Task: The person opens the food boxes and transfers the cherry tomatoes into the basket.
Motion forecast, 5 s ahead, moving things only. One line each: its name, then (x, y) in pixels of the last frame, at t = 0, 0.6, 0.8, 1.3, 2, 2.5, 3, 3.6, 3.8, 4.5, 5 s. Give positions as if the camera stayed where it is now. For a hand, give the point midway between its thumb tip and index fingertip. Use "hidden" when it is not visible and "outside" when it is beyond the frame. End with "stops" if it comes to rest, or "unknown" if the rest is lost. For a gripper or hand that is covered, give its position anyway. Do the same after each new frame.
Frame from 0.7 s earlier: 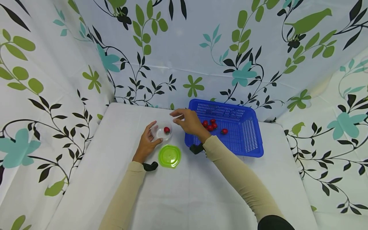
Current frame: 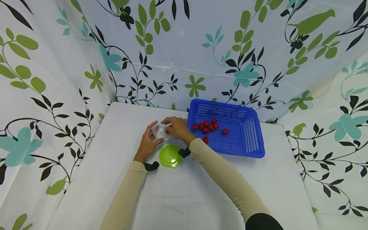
red cherry tomato: (166, 130) (164, 131) (162, 131) (160, 132) (157, 131) (157, 129) (158, 128) (163, 123) (165, 122) (181, 117) (196, 117)
right hand: (160, 126) (159, 127) (158, 128) (156, 130) (155, 130) (152, 130) (154, 127) (159, 123) (161, 122) (178, 117) (193, 118)

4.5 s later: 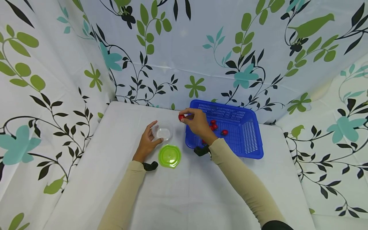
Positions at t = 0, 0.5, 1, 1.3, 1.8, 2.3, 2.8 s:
red cherry tomato: (181, 117) (196, 118) (207, 121) (212, 123) (218, 123) (220, 125) (220, 128)
right hand: (178, 117) (192, 118) (204, 122) (209, 123) (215, 123) (217, 124) (217, 127)

